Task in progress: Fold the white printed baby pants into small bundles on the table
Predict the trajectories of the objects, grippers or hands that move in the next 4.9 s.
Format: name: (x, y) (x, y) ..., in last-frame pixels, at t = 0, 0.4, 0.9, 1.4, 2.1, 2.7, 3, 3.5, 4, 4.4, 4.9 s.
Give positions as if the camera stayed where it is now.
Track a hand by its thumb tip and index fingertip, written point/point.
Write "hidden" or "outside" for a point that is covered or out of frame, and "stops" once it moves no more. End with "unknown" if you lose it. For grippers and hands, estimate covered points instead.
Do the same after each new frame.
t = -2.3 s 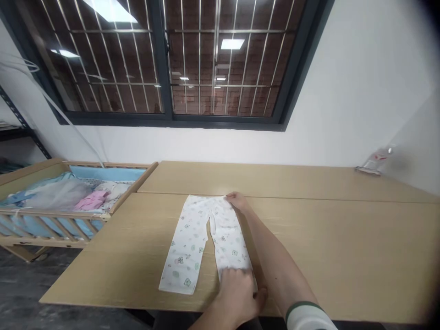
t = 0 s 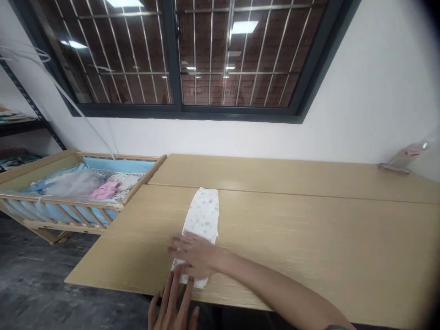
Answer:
white printed baby pants: (200, 229) (198, 238) (198, 240) (202, 239) (211, 234) (209, 222) (212, 219) (208, 218) (207, 224) (206, 223) (208, 219)
left hand: (186, 300)/(190, 278) (185, 300)/(191, 277) (186, 297)/(194, 275) (182, 296)/(190, 283) (190, 250)/(196, 246) (201, 197)/(201, 198) (213, 226)/(206, 215) (209, 258)/(207, 246) (210, 257)/(207, 238) (201, 251)/(202, 236) (189, 239)/(197, 238)
right hand: (176, 270)/(165, 250) (194, 208)/(191, 198) (198, 200)/(196, 190) (208, 296)/(202, 283) (227, 248)/(220, 248) (217, 199)/(215, 201) (217, 197)/(215, 197) (193, 251)/(181, 235) (204, 210)/(198, 200) (207, 213)/(204, 202) (220, 242)/(216, 237)

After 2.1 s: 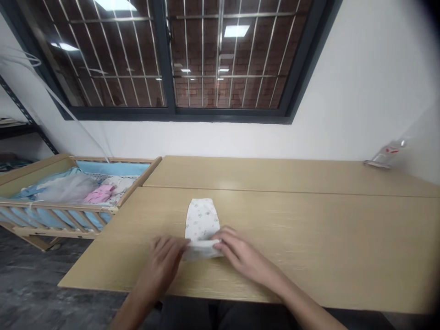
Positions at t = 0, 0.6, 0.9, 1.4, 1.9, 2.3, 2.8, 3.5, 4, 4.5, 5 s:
white printed baby pants: (202, 230) (203, 220) (205, 218) (201, 216) (201, 222) (200, 221) (202, 218) (208, 216) (209, 214) (202, 210) (201, 210)
left hand: (182, 246)/(189, 243) (195, 197)/(195, 197) (206, 224)/(199, 213) (202, 254)/(201, 243) (203, 254)/(200, 235) (194, 248)/(195, 234) (183, 237)/(191, 236) (195, 204)/(195, 207) (197, 203)/(198, 203) (214, 221)/(212, 202) (214, 222)/(210, 203)
right hand: (217, 242)/(210, 243) (210, 198)/(208, 200) (210, 196)/(208, 196) (186, 248)/(174, 234) (197, 209)/(192, 199) (200, 211)/(197, 201) (212, 239)/(209, 234) (219, 204)/(219, 209) (219, 203)/(219, 203) (213, 207)/(207, 200) (206, 211)/(207, 200)

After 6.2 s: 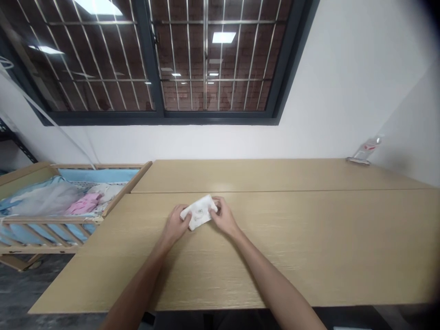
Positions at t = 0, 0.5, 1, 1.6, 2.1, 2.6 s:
white printed baby pants: (199, 212) (206, 225) (207, 225) (206, 220) (205, 225) (206, 224)
left hand: (190, 212)/(191, 208) (196, 226)/(197, 216) (197, 226)/(196, 221) (221, 254)/(211, 237) (221, 252)/(209, 232) (199, 229)/(191, 232)
right hand: (211, 208)/(211, 199) (210, 206)/(215, 203) (216, 200)/(215, 196) (195, 244)/(185, 230) (199, 216)/(195, 206) (211, 201)/(209, 196)

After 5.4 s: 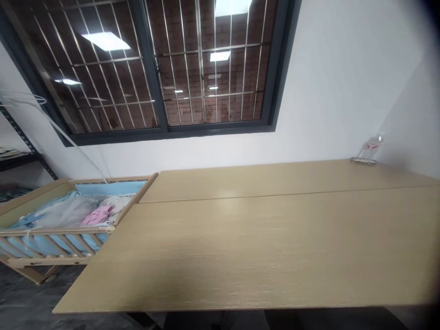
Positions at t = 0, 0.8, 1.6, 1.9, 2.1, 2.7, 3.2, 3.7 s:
white printed baby pants: hidden (162, 282) (212, 259) (210, 254) (209, 245) (208, 237) (206, 237) (190, 243)

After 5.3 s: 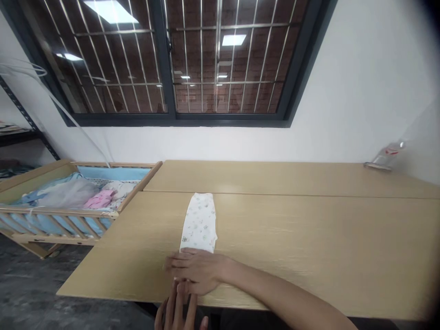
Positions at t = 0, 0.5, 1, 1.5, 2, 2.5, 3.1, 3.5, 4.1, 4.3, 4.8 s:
white printed baby pants: (199, 234) (198, 243) (197, 243) (196, 245) (200, 249) (208, 244) (208, 230) (208, 229) (207, 224) (207, 231) (207, 231)
right hand: (179, 291)/(162, 271) (188, 215)/(184, 206) (192, 202)/(189, 193) (198, 223)/(194, 209) (217, 314)/(204, 297) (232, 270)/(224, 268) (217, 207)/(214, 209) (214, 206)/(214, 197) (195, 245)/(187, 231) (198, 229)/(191, 217) (203, 215)/(199, 203)

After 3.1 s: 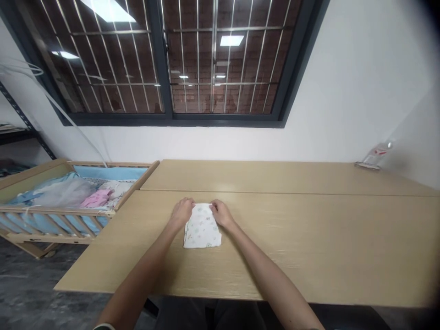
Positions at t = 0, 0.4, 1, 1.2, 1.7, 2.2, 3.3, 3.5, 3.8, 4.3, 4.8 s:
white printed baby pants: (202, 226) (202, 225) (201, 220) (201, 227) (201, 227) (201, 226) (203, 209) stops
left hand: (193, 202)/(194, 205) (204, 241)/(200, 229) (207, 262)/(202, 245) (207, 262)/(201, 242) (205, 262)/(201, 243) (183, 246)/(190, 244) (191, 202)/(193, 203) (191, 201)/(193, 202) (190, 201)/(193, 202) (208, 208)/(203, 194) (203, 210)/(195, 200)
right hand: (211, 204)/(209, 206) (208, 203)/(208, 195) (189, 240)/(181, 227) (192, 225)/(186, 214) (197, 212)/(194, 200) (211, 249)/(207, 229) (213, 199)/(212, 202) (214, 199)/(212, 201) (213, 198)/(212, 200) (199, 213)/(196, 200) (204, 209)/(204, 198)

